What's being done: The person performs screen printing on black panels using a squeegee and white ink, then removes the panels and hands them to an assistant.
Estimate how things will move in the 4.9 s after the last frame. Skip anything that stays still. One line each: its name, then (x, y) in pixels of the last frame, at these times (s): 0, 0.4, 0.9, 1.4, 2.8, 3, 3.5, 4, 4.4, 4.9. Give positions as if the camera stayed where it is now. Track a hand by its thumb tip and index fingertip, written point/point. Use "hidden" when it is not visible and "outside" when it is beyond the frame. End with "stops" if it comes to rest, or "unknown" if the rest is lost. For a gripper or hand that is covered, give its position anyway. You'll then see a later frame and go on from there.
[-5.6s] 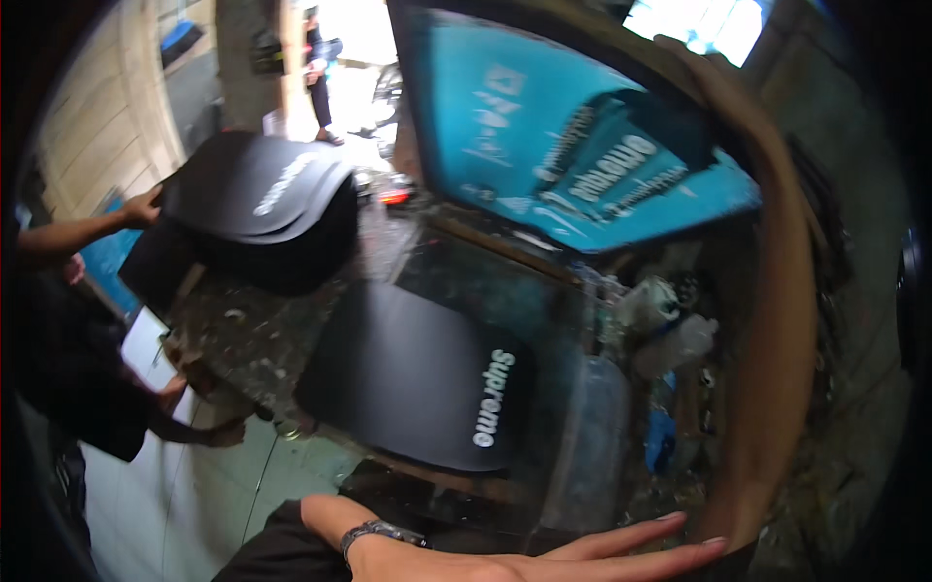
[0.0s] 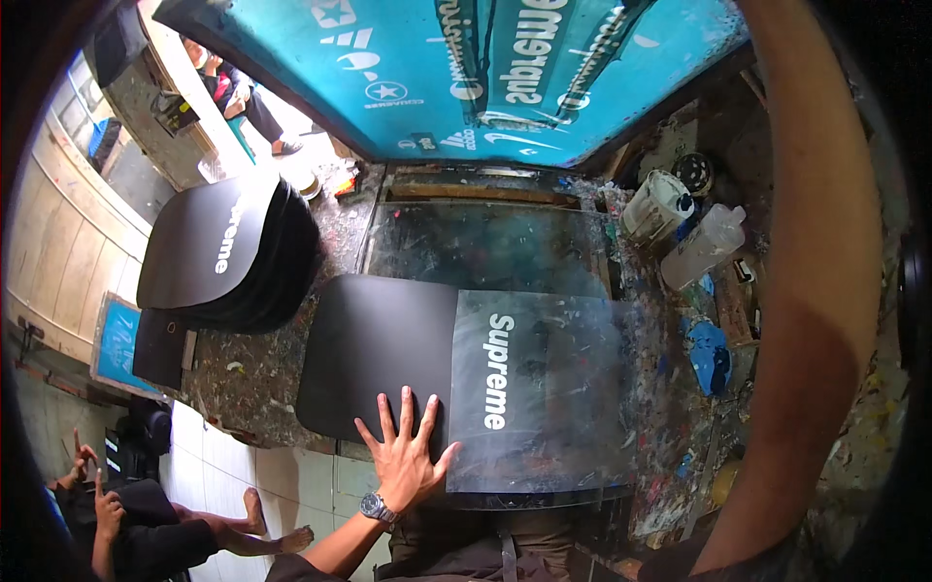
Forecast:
wooden screen printing frame with blue mesh: (466, 65) (470, 51) (491, 286) (470, 325) (479, 335) (449, 342) (395, 161) (476, 67) (485, 61) (437, 64)
small wooden squeegee: hidden hidden hidden (503, 415) (493, 453) (470, 462) hidden hidden hidden hidden
clear plastic film with Supreme logo: (542, 393) (560, 389) (631, 381) stops
black Supreme panel: (415, 364) (427, 395) (427, 395) (427, 395) (427, 395) (427, 395) (427, 395) (435, 365) (451, 392) (248, 334)
left hand: (457, 447)/(432, 400) (515, 466)/(506, 424) (394, 384)/(356, 331) (436, 478)/(428, 454) (436, 479)/(428, 456) (421, 489)/(405, 461) (603, 506)/(619, 467) (349, 417)/(305, 393) (389, 372)/(365, 321) (134, 292)/(159, 222)

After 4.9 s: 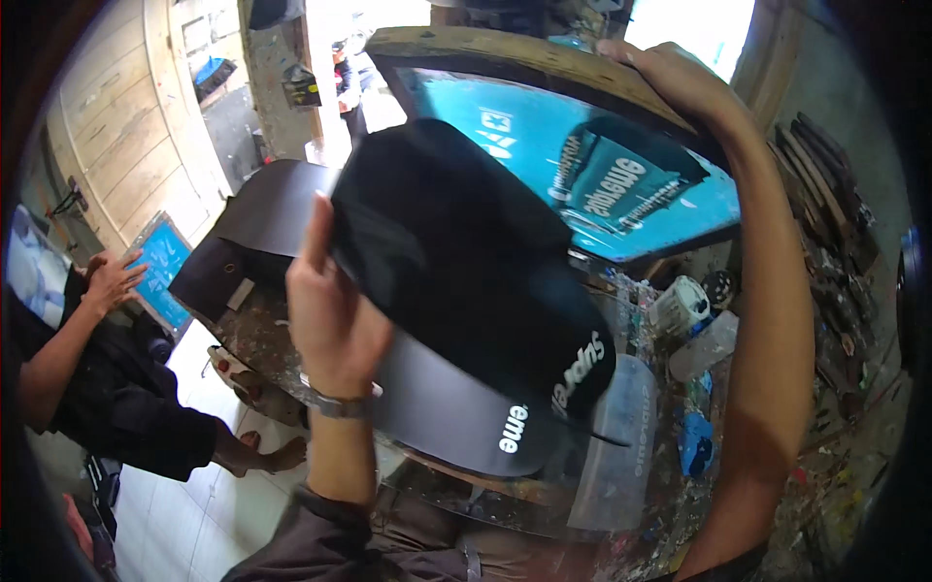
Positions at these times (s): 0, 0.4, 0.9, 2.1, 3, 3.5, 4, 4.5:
wooden screen printing frame with blue mesh: (568, 157) (573, 153) (581, 157) (588, 163) stops
black Supreme panel: (466, 262) (320, 180) (282, 189) (176, 240) hidden hidden hidden hidden
black Supreme panel: (451, 415) (451, 415) (451, 415) (469, 372) stops
left hand: (319, 202)/(382, 169) (301, 19)/(325, 11) (186, 172)/(189, 174) (460, 463)/(465, 423) (459, 465)/(464, 428) stops
right hand: (608, 42)/(629, 83) (650, 52)/(656, 81) (668, 59)/(661, 74) (611, 35)/(603, 33) (615, 27)/(603, 31) (620, 19)/(606, 24) (627, 17)/(614, 24) (628, 25)/(622, 41)

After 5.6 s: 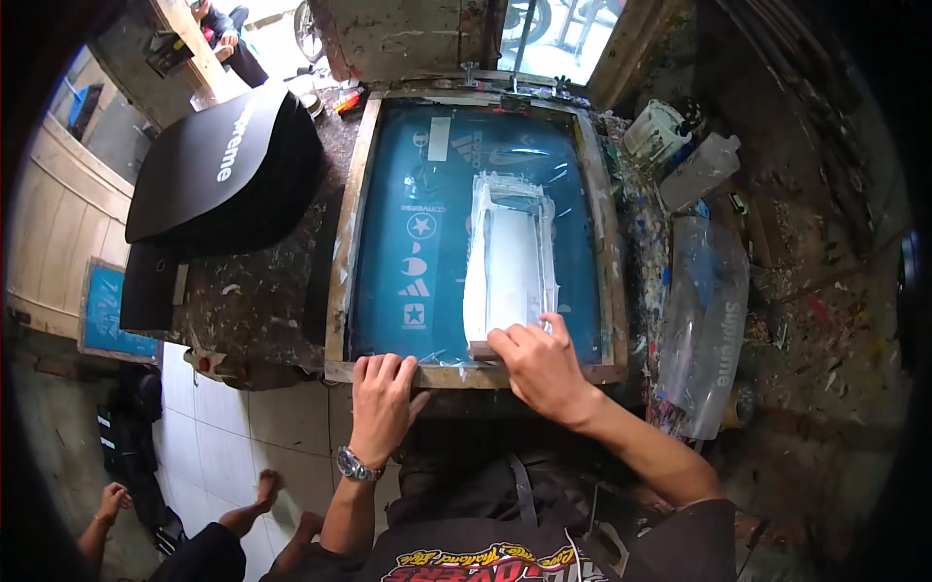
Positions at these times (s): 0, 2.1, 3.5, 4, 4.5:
wooden screen printing frame with blue mesh: (475, 236) (486, 246) outside outside outside
small wooden squeegee: (488, 348) (512, 352) hidden hidden hidden
black Supreme panel: hidden hidden (303, 205) (206, 179) (182, 189)
left hand: (421, 396)/(411, 363) (424, 385)/(405, 359) (239, 142)/(249, 128) (149, 208)/(116, 206) (383, 293)/(352, 270)
right hand: (508, 347)/(496, 340) (521, 359)/(518, 340) unknown

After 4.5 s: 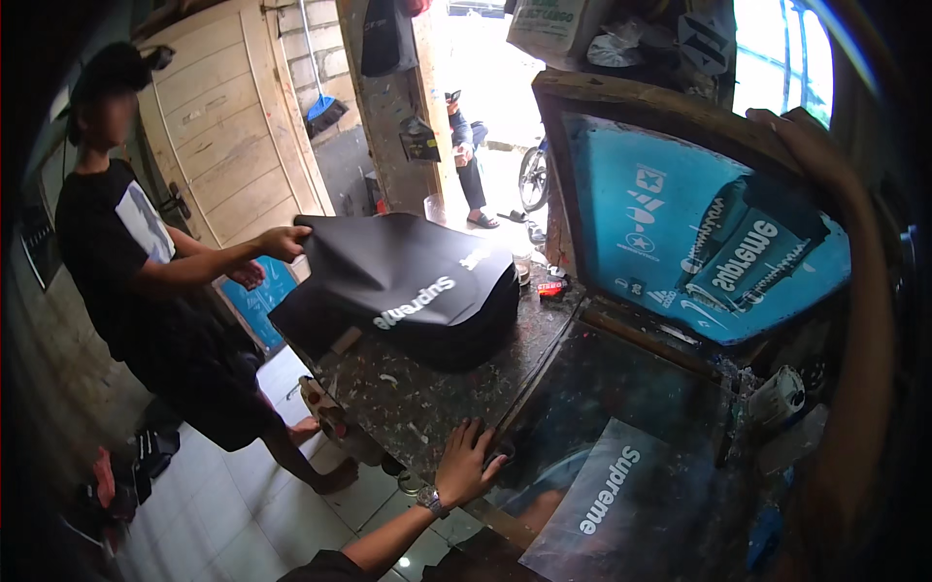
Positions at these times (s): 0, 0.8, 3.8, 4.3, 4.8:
clear plastic film with Supreme logo: (619, 509) (619, 509) (619, 509) (619, 509) (648, 521)
black Supreme panel: hidden (423, 257) (547, 454) stops
left hand: (503, 458)/(489, 427) (436, 293)/(439, 289) (536, 544)/(548, 499) unknown
right hand: (765, 114)/(754, 119) (733, 101)/(762, 142) unknown

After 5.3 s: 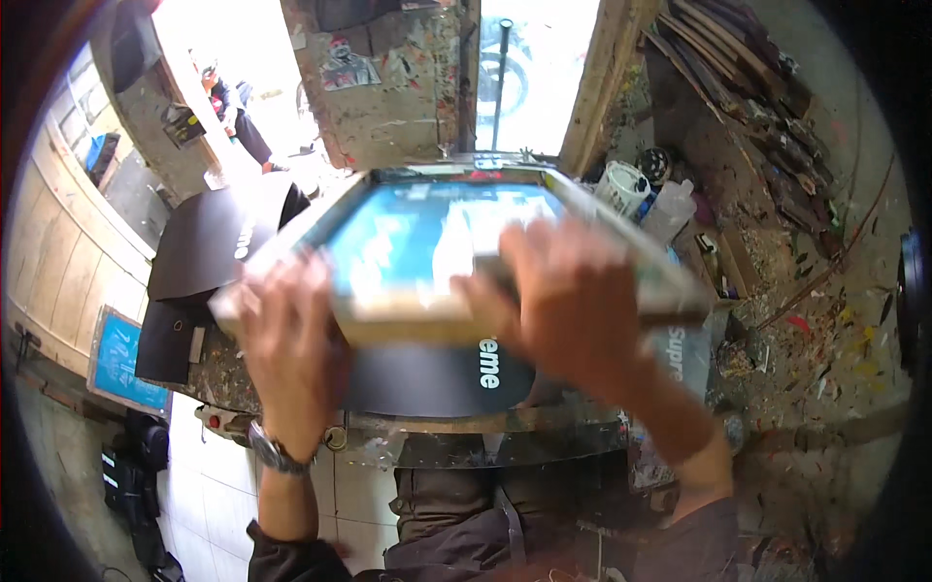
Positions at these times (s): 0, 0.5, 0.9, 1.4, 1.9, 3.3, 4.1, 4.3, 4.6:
wooden screen printing frame with blue mesh: (454, 240) (456, 304) (456, 309) (460, 313) (466, 313) (448, 62) (403, 83) (306, 131) (327, 106)
small wooden squeegee: (492, 271) (484, 349) (480, 281) (481, 392) (492, 415) hidden hidden hidden hidden
black Supreme panel: (422, 378) hidden hidden hidden hidden (286, 244) (203, 262) stops
left hand: (324, 327)/(310, 278) (412, 452)/(399, 429) (411, 466)/(400, 436) (406, 456)/(398, 429) (407, 443)/(392, 422) (205, 197)/(211, 163) (356, 479)/(485, 464) (378, 491)/(470, 468) (366, 496)/(422, 473)
right hand: (450, 276)/(506, 245) (496, 350)/(488, 333) (491, 282)/(486, 270) (498, 399)/(481, 381) (491, 427)/(497, 406) outside (448, 24)/(473, 0) (373, 243)/(394, 155) (433, 149)/(453, 87)

